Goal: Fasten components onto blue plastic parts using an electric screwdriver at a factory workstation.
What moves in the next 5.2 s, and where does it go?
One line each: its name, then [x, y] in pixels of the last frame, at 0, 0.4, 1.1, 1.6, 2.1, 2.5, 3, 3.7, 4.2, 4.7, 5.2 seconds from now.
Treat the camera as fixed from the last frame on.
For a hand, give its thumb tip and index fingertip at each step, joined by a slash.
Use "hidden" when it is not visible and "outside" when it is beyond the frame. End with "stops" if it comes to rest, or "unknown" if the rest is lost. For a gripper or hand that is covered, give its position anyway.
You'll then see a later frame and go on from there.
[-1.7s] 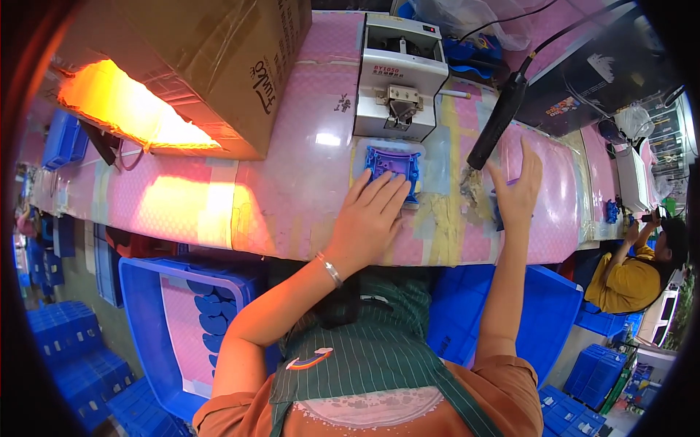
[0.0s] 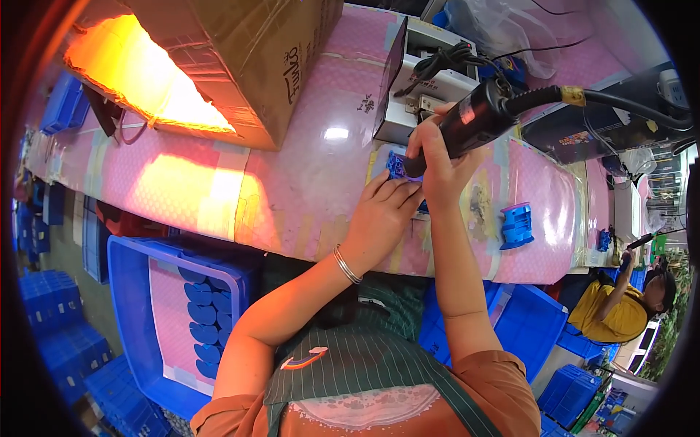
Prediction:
black electric screwdriver: [465, 126] [506, 109] [507, 89] [477, 94] [451, 100] [447, 100] [457, 120] [514, 139] stops
blue and purple plastic front shell: [402, 173] [411, 179] [412, 177] [413, 178] [403, 173] [401, 174] [398, 172] [406, 179] [408, 182] [386, 175] [387, 173]
blue plastic back shell: [516, 225] [516, 225] [516, 225] [516, 225] [516, 225] [516, 225] [516, 225] [516, 225] [468, 200] [414, 181] [419, 189]
left hand: [407, 210]/[420, 190] [409, 210]/[421, 189] [409, 210]/[422, 188] [409, 209]/[423, 188] [409, 212]/[419, 195] [408, 212]/[416, 197] [408, 211]/[416, 196] [403, 209]/[420, 187] [388, 202]/[402, 185] [374, 199]/[385, 179] [374, 198]/[384, 166]
right hand: [427, 123]/[440, 108] [474, 83]/[475, 87] [476, 64]/[480, 66] [447, 69]/[451, 69] [412, 98]/[420, 89] [404, 102]/[419, 86] [411, 108]/[427, 99] [508, 174]/[527, 142] [449, 225]/[490, 173] [383, 205]/[413, 143] [377, 210]/[418, 141]

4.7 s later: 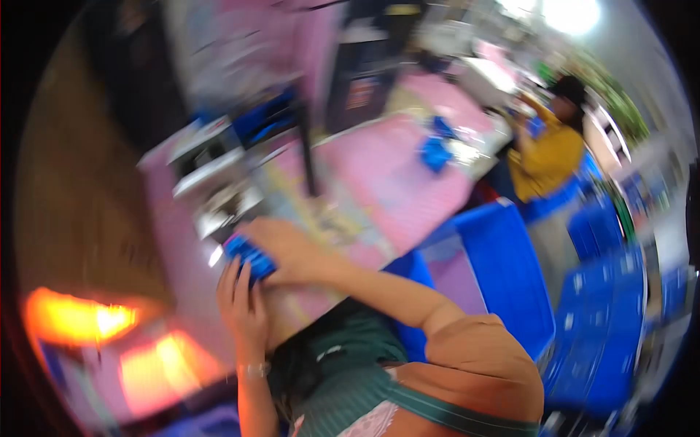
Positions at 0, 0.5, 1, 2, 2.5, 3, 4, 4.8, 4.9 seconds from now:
blue and purple plastic front shell: [245, 262] [244, 261] [247, 358] outside hidden hidden hidden hidden hidden
blue plastic back shell: [252, 256] [260, 258] [238, 353] outside hidden hidden hidden hidden hidden
blue and purple plastic front shell: [443, 128] [443, 128] [443, 128] hidden hidden [410, 169] [337, 227] stops
blue plastic back shell: [435, 154] [435, 154] [435, 154] [435, 154] hidden hidden [392, 188] [406, 174] [392, 183]
left hand: [252, 285]/[244, 267] [256, 282]/[238, 258] [268, 368]/[229, 349] outside [117, 277]/[109, 272] [107, 214]/[108, 213] [203, 316]/[191, 304] [144, 364]/[139, 362] [155, 371]/[152, 371]
right hand: [265, 282]/[241, 226] [262, 289]/[239, 223] [237, 341]/[228, 320] [359, 122]/[358, 114] [418, 131]/[427, 104] [399, 161]/[406, 129] [373, 169]/[375, 154] [389, 173]/[391, 147] [376, 187]/[374, 168]

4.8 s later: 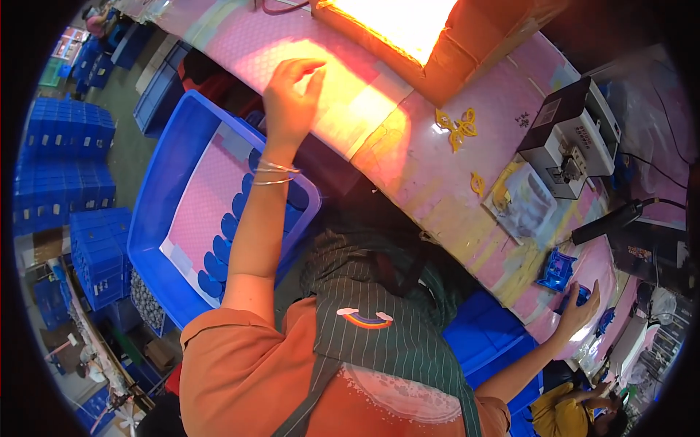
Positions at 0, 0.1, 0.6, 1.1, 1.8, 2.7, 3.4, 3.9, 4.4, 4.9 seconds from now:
blue and purple plastic front shell: [557, 270] [557, 270] [557, 270] [557, 270] [557, 270] [557, 270] [551, 260] [550, 267] [548, 240] [528, 203]
small yellow plastic ornament: [477, 184] [477, 184] [477, 184] [477, 184] [477, 184] [477, 184] [481, 156] [501, 165] hidden hidden
small yellow plastic ornament: hidden hidden hidden hidden hidden [273, 141] hidden hidden [454, 151] [454, 151]
left hand: [321, 74]/[319, 67] [320, 91]/[315, 87] unknown
right hand: [578, 283]/[596, 278] [572, 280]/[585, 272] [458, 231]/[462, 221] [435, 233]/[441, 224] [430, 230]/[437, 222] [488, 187]/[502, 174] [539, 287]/[560, 266] [537, 287]/[554, 275] [532, 260]/[552, 248] [556, 229]/[580, 221]

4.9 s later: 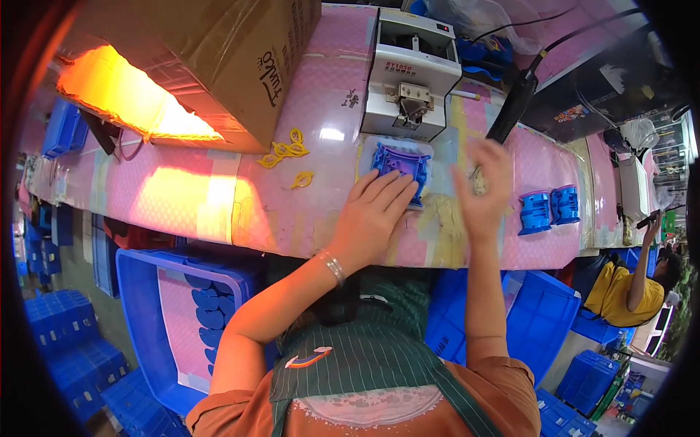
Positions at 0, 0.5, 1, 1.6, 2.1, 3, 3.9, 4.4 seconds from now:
black electric screwdriver: [511, 111] [513, 101] [460, 49] [424, 80] [432, 88] [454, 92] [450, 115] [508, 108]
right hand: [453, 170]/[470, 144] [486, 95]/[501, 95] [423, 32]/[440, 31] [380, 82]/[395, 70] [389, 83]/[405, 77] [413, 82]/[430, 75] [406, 113]/[419, 95] [490, 97]/[505, 88]

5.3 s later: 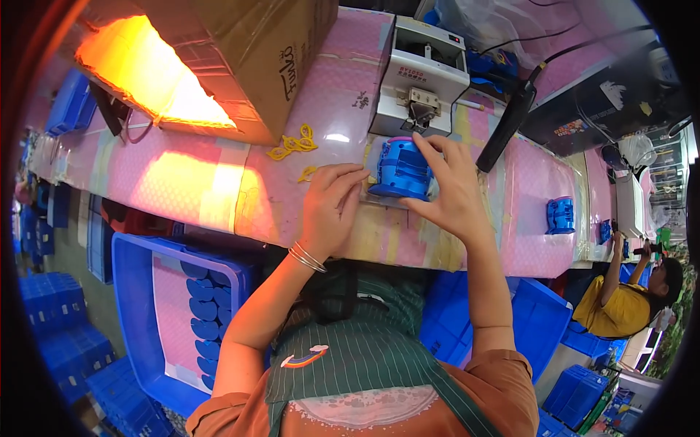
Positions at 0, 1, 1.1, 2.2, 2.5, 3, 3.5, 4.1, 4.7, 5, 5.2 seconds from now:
blue and purple plastic front shell: [398, 179] [400, 180] [396, 181] [230, 403] [218, 405] hidden hidden hidden hidden hidden hidden
blue plastic back shell: [402, 167] [400, 169] [395, 169] [227, 397] [219, 400] hidden hidden hidden hidden hidden hidden
blue and purple plastic front shell: [560, 217] [560, 217] [560, 217] [563, 209] [564, 208] [508, 208] [498, 215] [482, 201] [413, 181] [410, 177] [401, 171]
blue plastic back shell: [561, 214] [561, 214] [561, 214] [565, 207] [566, 206] [512, 211] [504, 218] [489, 208] [509, 192] [514, 201] [515, 206]
left hand: [356, 188]/[365, 171] [383, 204]/[398, 176] [378, 204]/[390, 174] [223, 396]/[223, 403] [211, 390]/[201, 393] [298, 179]/[301, 169] [305, 188]/[302, 184] [393, 169]/[391, 169] [408, 213]/[417, 148] [398, 213]/[411, 166] [402, 204]/[415, 180]
right hand: [410, 199]/[418, 136] [402, 200]/[405, 140] [398, 204]/[402, 142] [558, 172]/[572, 165] [561, 204]/[585, 189] [497, 214]/[531, 180] [487, 229]/[519, 183] [467, 213]/[510, 174] [481, 194]/[522, 164] [501, 201]/[533, 173] [494, 140]/[525, 126]

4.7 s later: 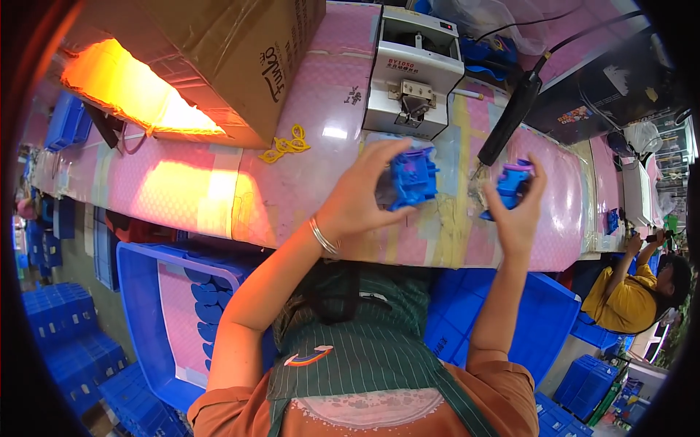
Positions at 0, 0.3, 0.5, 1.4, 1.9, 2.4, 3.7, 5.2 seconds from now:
black electric screwdriver: [510, 118] [510, 118] [510, 118] [456, 52] [442, 101] [449, 97] [422, 83] [507, 108]
blue and purple plastic front shell: [410, 178] [407, 172] [398, 167] [401, 166] [394, 161] [395, 162] [388, 161] [397, 178]
blue plastic back shell: [512, 186] [518, 194] [520, 199] [520, 199] [520, 199] [520, 199] [520, 199] [401, 164]
left hand: [407, 210]/[412, 143] [398, 211]/[409, 162] [401, 201]/[414, 176] [401, 200]/[414, 177] [403, 199]/[415, 177] [402, 198]/[413, 176] [402, 201]/[408, 185] [356, 185]/[363, 168]
right hand: [483, 188]/[526, 155] [505, 194]/[537, 164] [496, 130]/[528, 115] [425, 42]/[438, 38] [406, 100]/[422, 85] [419, 86]/[432, 83] [379, 89]/[397, 76] [404, 196]/[424, 128]

